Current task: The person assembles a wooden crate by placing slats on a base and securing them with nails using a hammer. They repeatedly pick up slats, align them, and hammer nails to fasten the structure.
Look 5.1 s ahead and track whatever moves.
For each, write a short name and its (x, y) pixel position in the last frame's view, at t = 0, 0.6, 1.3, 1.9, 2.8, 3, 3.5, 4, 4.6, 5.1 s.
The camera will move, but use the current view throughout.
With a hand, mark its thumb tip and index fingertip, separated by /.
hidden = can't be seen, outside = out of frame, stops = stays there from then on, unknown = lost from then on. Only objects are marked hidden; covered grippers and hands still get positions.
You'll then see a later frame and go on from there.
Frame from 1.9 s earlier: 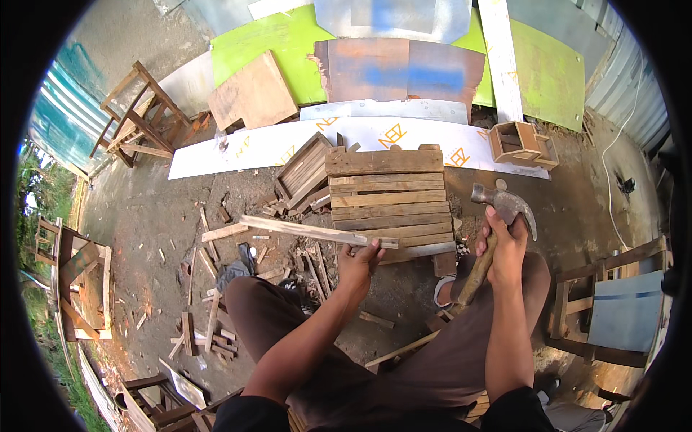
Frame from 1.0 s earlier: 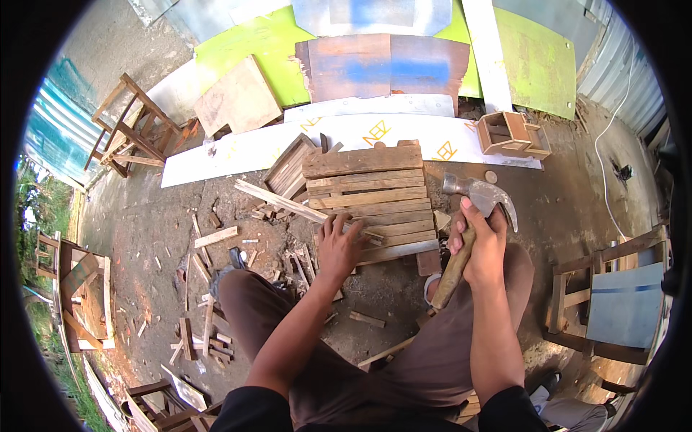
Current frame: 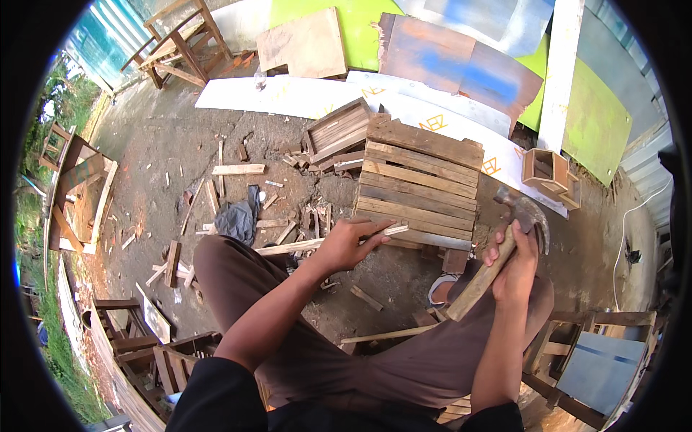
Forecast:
claw hammer with wooden handle: (506, 243) (418, 263) (415, 256) (408, 256) (412, 255) (406, 257) (407, 249) (403, 239) (391, 241) (422, 234)
long thin pale wooden slat: (309, 245) (290, 256) (294, 250) (302, 247) (301, 245) stops
left hand: (386, 240)/(389, 220) (360, 248)/(348, 241) (369, 252)/(361, 242) (374, 254)/(369, 244) stops
right hand: (518, 220)/(509, 219) (410, 240)/(407, 243) (410, 229)/(405, 239) (397, 248)/(401, 246) (400, 255)/(402, 247) (396, 258)/(396, 240) (396, 248)/(399, 236) (392, 237)/(393, 217) (387, 247)/(380, 216) (410, 224)/(415, 209)

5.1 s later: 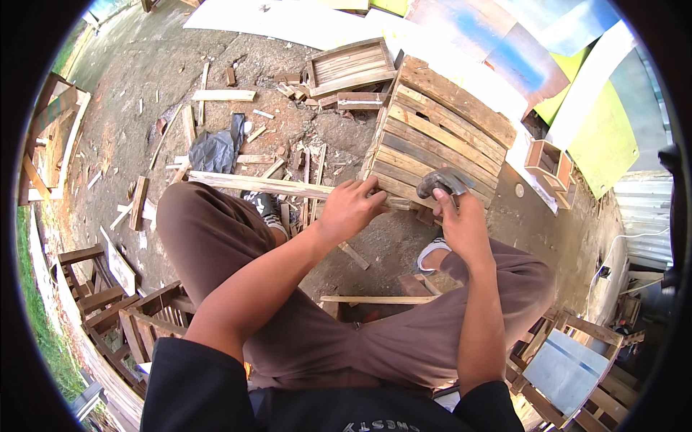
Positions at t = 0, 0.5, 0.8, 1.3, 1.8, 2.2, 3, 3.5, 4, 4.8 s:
claw hammer with wooden handle: (446, 203) (443, 213) (440, 208) (466, 212) (428, 248) (419, 258) (454, 228) (435, 231) (430, 221) (464, 210)
long thin pale wooden slat: (294, 188) (300, 186) (299, 184) (310, 193) (308, 182) (331, 194) (349, 177) (341, 174) (333, 159) (293, 136)
left hand: (386, 212)/(379, 200) (382, 211)/(380, 198) (384, 210)/(379, 199) (386, 195)/(374, 194) (381, 167)/(380, 164) (385, 188)/(394, 185) (384, 174)/(378, 176) (382, 168)/(368, 177) (362, 141)/(362, 156) (236, 104)/(248, 100)
right hand: (436, 190)/(440, 173) (438, 188)/(430, 197) (432, 190)/(427, 197) (473, 178)/(459, 180) (423, 241)/(407, 233) (414, 247)/(390, 258) (451, 227)/(431, 220) (428, 218)/(417, 228) (416, 217)/(417, 196) (459, 205)/(459, 183)

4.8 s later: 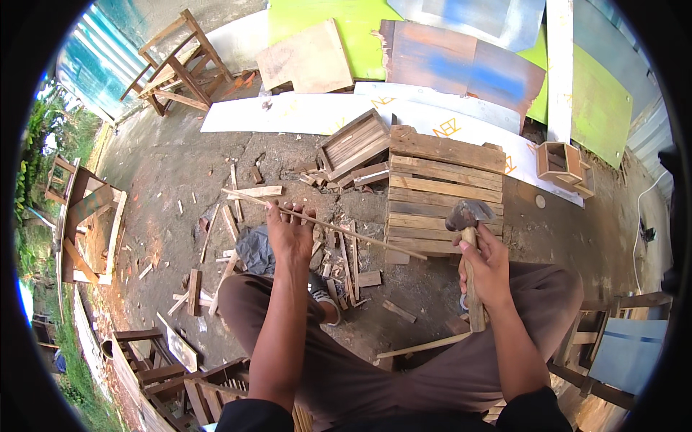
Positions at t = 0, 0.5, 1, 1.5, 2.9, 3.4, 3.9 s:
claw hammer with wooden handle: (469, 246) (472, 263) (454, 282) (448, 281) (445, 275) (440, 281) (448, 275)
long thin pale wooden slat: (319, 222) (331, 248) (335, 252) stops
left hand: (266, 205)/(276, 200) (280, 231)/(285, 232) (288, 237)/(286, 239) (291, 237)/(286, 240) (294, 236)/(287, 237) (289, 236)/(285, 238) (286, 233)/(287, 237)
right hand: (462, 244)/(460, 224) (463, 256)/(461, 242) (457, 264)/(452, 272) (447, 262)/(444, 267) (434, 277)/(438, 266) (438, 267)/(434, 277) (442, 269)/(440, 270)

